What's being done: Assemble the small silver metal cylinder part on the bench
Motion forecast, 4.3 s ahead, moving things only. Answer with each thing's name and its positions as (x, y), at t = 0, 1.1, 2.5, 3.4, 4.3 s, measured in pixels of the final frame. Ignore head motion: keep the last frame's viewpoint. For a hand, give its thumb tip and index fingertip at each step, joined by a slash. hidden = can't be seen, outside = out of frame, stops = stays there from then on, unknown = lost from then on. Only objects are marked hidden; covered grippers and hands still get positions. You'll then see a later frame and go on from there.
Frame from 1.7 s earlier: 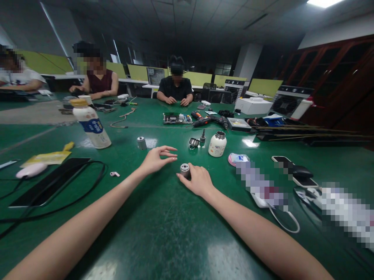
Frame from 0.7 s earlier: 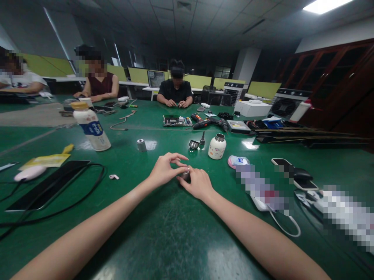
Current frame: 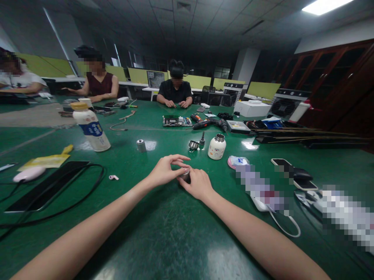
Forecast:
left hand: (189, 171)/(190, 161) (176, 164)/(175, 155) (186, 169)/(186, 159) (187, 169)/(187, 160) (189, 171)/(191, 162)

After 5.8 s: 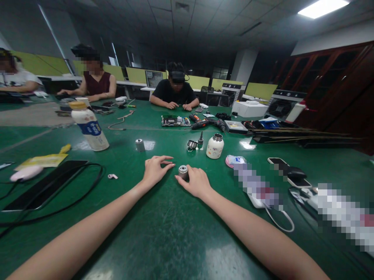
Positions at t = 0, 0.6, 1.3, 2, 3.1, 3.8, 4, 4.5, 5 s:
left hand: (175, 164)/(173, 159) (188, 167)/(185, 161) (187, 168)/(186, 159) (187, 168)/(188, 157) (180, 160)/(178, 153) (185, 163)/(185, 155) (185, 169)/(188, 160) (186, 165)/(185, 158) (187, 167)/(186, 158)

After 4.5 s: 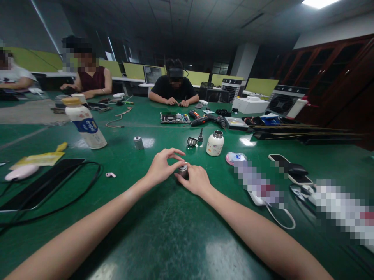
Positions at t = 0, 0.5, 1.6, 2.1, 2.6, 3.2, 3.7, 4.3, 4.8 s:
left hand: (185, 162)/(184, 156) (187, 164)/(185, 156) (187, 165)/(187, 160) (186, 165)/(186, 158) (173, 167)/(173, 159) (187, 166)/(186, 159) (184, 166)/(184, 157) (180, 153)/(180, 164) (179, 154)/(180, 166)

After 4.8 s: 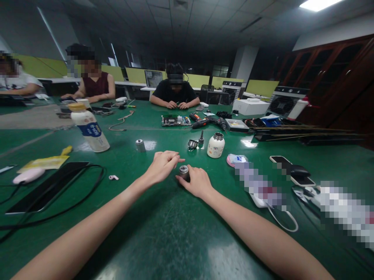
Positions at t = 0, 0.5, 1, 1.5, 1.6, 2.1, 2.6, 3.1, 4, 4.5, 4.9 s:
left hand: (180, 156)/(182, 168) (186, 166)/(186, 161) (189, 167)/(189, 162) (186, 169)/(187, 163) (187, 169)/(189, 163) (176, 167)/(175, 160) (185, 162)/(180, 151) (188, 165)/(185, 157) (187, 170)/(188, 157) (189, 168)/(189, 161) (186, 169)/(187, 160)

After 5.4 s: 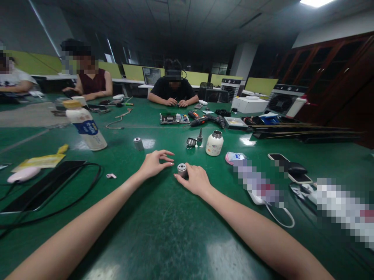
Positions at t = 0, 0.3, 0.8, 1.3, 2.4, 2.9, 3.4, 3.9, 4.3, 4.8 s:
left hand: (175, 164)/(174, 156) (174, 165)/(174, 158) (185, 165)/(185, 158) (183, 161)/(183, 155) (185, 165)/(189, 157) (174, 163)/(172, 158) (182, 160)/(177, 156) (187, 164)/(183, 161) (187, 164)/(183, 161) (185, 164)/(187, 157)

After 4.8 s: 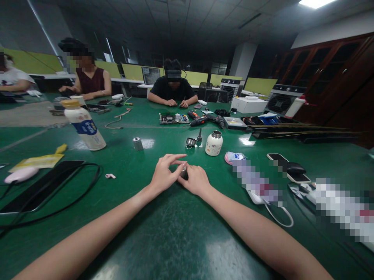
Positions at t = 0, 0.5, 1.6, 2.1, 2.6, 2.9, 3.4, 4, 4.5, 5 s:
small silver metal cylinder: (183, 172) (183, 172) (181, 173) (183, 176) (183, 173) (182, 178) (183, 182) stops
left hand: (184, 164)/(187, 157) (182, 165)/(182, 159) (184, 176)/(181, 170) (188, 177)/(184, 171) (188, 177)/(184, 171) (187, 182)/(184, 176) (188, 187)/(186, 179) stops
right hand: (177, 176)/(182, 169) (176, 175)/(182, 169) (191, 181)/(186, 163) unknown

